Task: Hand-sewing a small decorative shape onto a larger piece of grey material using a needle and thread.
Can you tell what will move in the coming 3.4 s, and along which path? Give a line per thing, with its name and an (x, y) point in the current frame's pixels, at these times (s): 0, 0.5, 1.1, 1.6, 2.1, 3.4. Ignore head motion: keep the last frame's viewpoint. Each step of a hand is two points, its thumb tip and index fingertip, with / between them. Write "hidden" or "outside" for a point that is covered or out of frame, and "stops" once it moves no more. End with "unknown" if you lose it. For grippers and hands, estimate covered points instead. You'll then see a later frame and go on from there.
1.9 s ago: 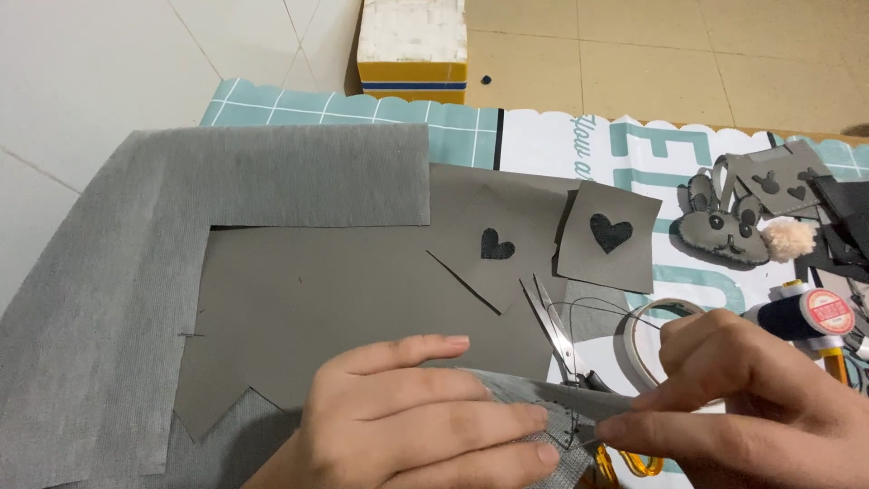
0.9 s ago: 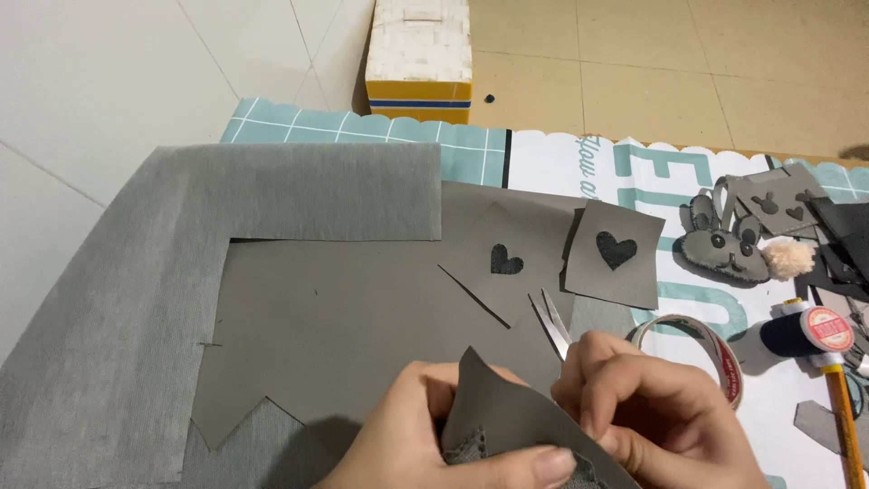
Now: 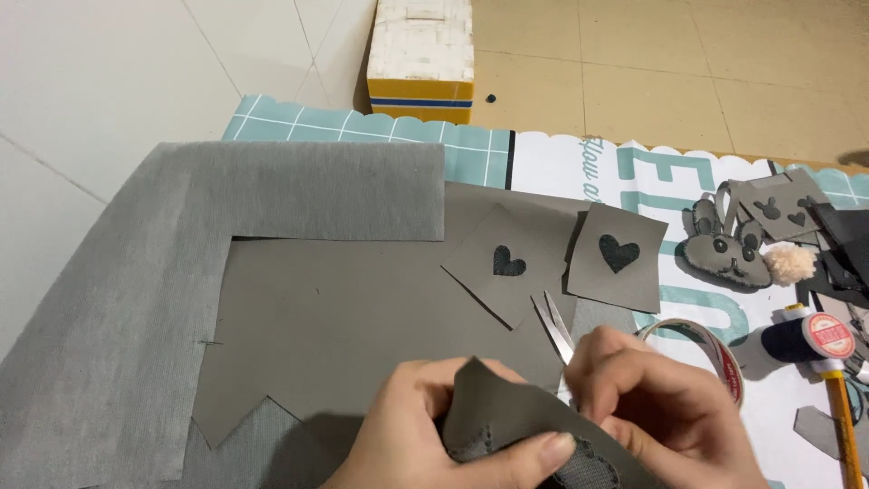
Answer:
grey leather piece with stitched shapes: (543, 441) (557, 449) (578, 459) (555, 457) (534, 454) (547, 430)
left hand: (566, 433)/(545, 433) (564, 468)/outside (572, 488)/outside (543, 449)/(562, 482) (563, 440)/(530, 421) (541, 383)/(525, 385)
right hand: (598, 419)/(597, 437) (676, 365)/(654, 416) outside/(629, 465) (656, 480)/(608, 457) (599, 427)/(591, 437) (584, 362)/(575, 343)

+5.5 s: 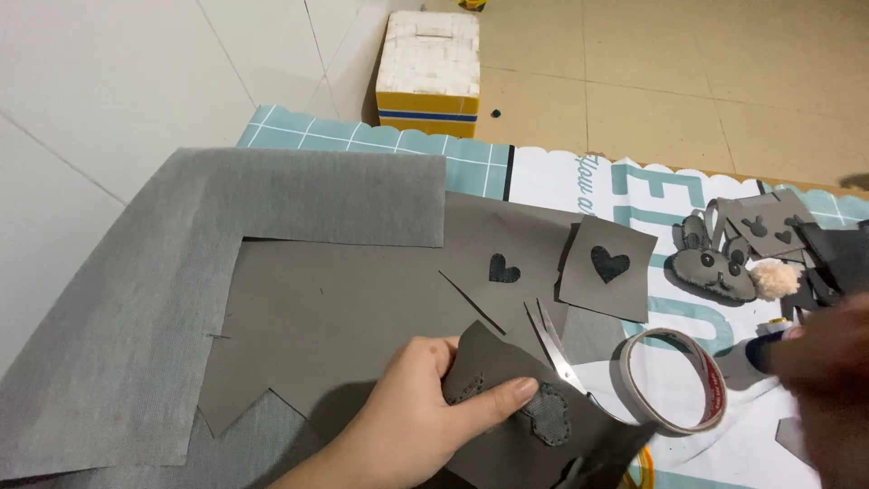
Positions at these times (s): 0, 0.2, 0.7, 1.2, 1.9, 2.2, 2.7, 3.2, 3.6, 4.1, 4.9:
grey leather piece with stitched shapes: (536, 421) (531, 419) (524, 425) (526, 426) (534, 436) (524, 420) (524, 415) (526, 465) (540, 464) (524, 457) (520, 456)
sewing needle with dark thread: hidden hidden (559, 400) (562, 399) (541, 398) hidden hidden hidden (559, 396) hidden hidden
left hand: (530, 382)/(483, 405) (526, 382)/(513, 385) (533, 391)/(516, 390) (532, 392)/(524, 393) (529, 429)/(538, 401) (535, 422)/(525, 379) (492, 441)/(525, 397) (544, 481)/(551, 474) (541, 483)/(550, 472) (535, 438)/(513, 427) (530, 425)/(526, 405)
right hand: (810, 329)/(779, 316) (637, 401)/(607, 379) (590, 431)/(594, 434) (594, 424)/(599, 437) (571, 422)/(568, 442) (563, 400)/(573, 427) (704, 341)/(684, 328) (561, 424)/(568, 436) (569, 392)/(571, 403) (656, 292)/(680, 302) (651, 287)/(650, 289)

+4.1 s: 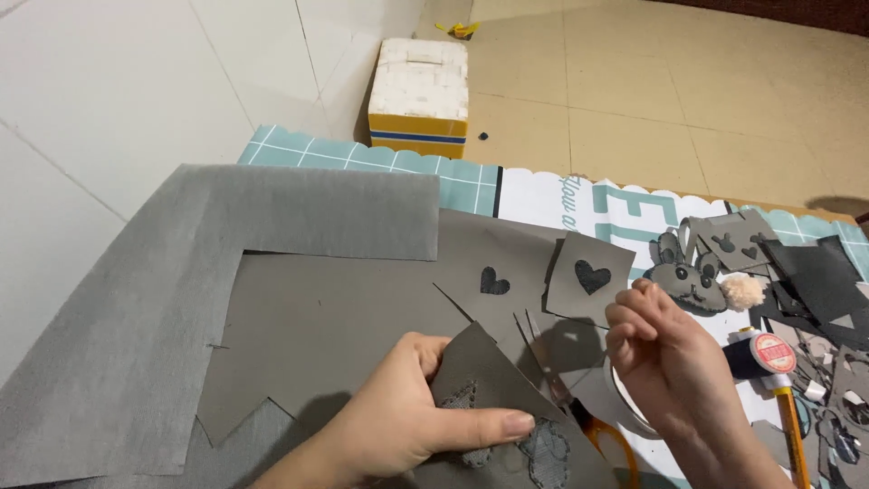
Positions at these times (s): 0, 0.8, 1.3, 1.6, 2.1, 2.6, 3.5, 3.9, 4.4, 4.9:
grey leather piece with stitched shapes: (519, 441) (515, 441) (503, 364) (495, 365) (490, 394) (517, 439) (552, 434) (500, 402) stops
sewing needle with dark thread: hidden hidden hidden hidden hidden (561, 408) (569, 432) hidden hidden hidden
left hand: (529, 423)/(508, 416) (524, 411)/(520, 396) (417, 274)/(460, 277) (520, 376)/(510, 335) (533, 402)/(516, 376) (508, 435)/(543, 424) (514, 428)/(540, 432) (537, 421)/(535, 366) (532, 402)/(543, 348) (533, 399)/(534, 359)
right hand: (636, 299)/(658, 308) (632, 294)/(631, 296) (561, 368)/(578, 381) (549, 371)/(572, 400) (537, 416)/(548, 424) (616, 409)/(610, 404) (616, 436)/(579, 410) (580, 415)/(572, 422) (557, 420)/(557, 411) (550, 412)/(546, 402)

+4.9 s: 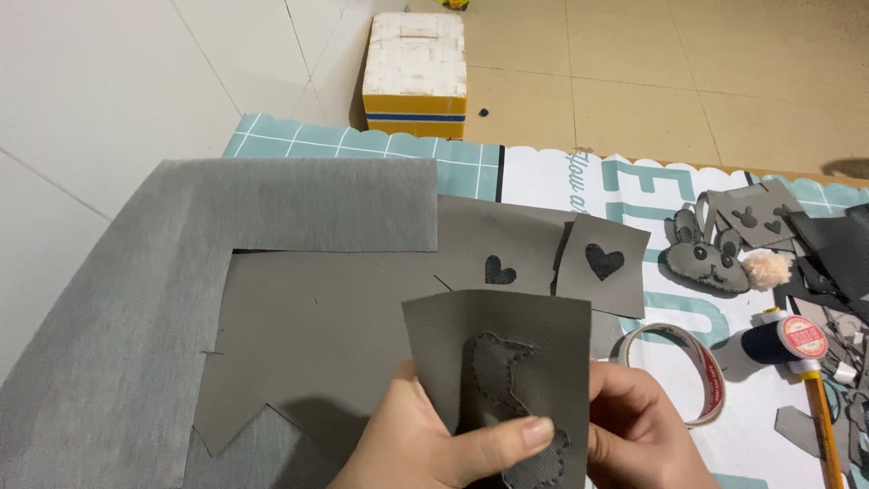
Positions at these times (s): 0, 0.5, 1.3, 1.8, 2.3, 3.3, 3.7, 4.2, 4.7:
grey leather piece with stitched shapes: (509, 414) (497, 402) (508, 398) (497, 387) (502, 394) (513, 410) (615, 443) (538, 470) (552, 467)
sewing needle with dark thread: hidden hidden (539, 384) hidden hidden (556, 383) (561, 394) (567, 410) (574, 350)
left hand: (544, 419)/(544, 366) (532, 384)/(523, 352) (542, 385)/(517, 355) (519, 353)/(498, 355) (531, 367)/(518, 334) (534, 382)/(521, 357) (592, 471)/(573, 413) (534, 476)/(571, 446) (532, 455)/(570, 438)
right hand: (563, 423)/(558, 410) (556, 383)/(547, 362) (564, 375)/(562, 399) unknown

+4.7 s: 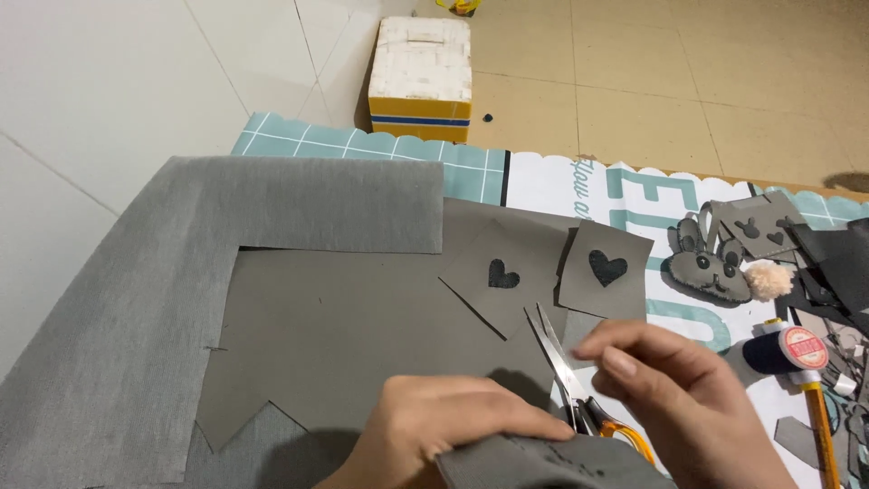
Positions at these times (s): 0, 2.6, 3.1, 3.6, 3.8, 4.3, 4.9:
grey leather piece with stitched shapes: (550, 465) (472, 406) (472, 406) (478, 409) (483, 404) (506, 404) (528, 443)
sewing needle with dark thread: (573, 353) hidden hidden hidden hidden hidden (549, 401)

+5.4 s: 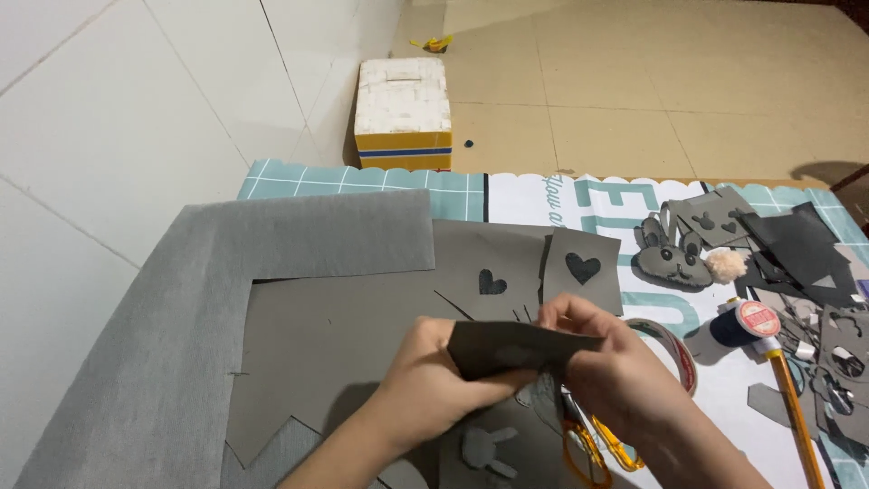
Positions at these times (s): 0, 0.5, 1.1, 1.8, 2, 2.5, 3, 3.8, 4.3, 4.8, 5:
grey leather piece with stitched shapes: (513, 401) (501, 399) (503, 398) (477, 373) (476, 366) (503, 396) (518, 396) (509, 396) (508, 375) stops
sewing needle with dark thread: hidden hidden hidden hidden hidden (583, 306) (551, 379) (542, 392) hidden hidden hidden
left hand: (531, 382)/(515, 374) (526, 381)/(520, 333) (527, 384)/(517, 329) (498, 348)/(422, 340) (498, 354)/(490, 318) (488, 363)/(514, 360) (491, 381)/(521, 371) (484, 378)/(519, 375) (524, 378)/(524, 355) (522, 380)/(525, 353) (523, 376)/(529, 359)
right hand: (565, 376)/(550, 338) (606, 272)/(615, 255) (634, 266)/(660, 261) (530, 347)/(531, 354) (531, 346)/(536, 356) (603, 322)/(579, 307) (599, 365)/(567, 374) (591, 382)/(557, 381) (551, 387)/(535, 355) (545, 393)/(535, 363) (542, 389)/(531, 366)

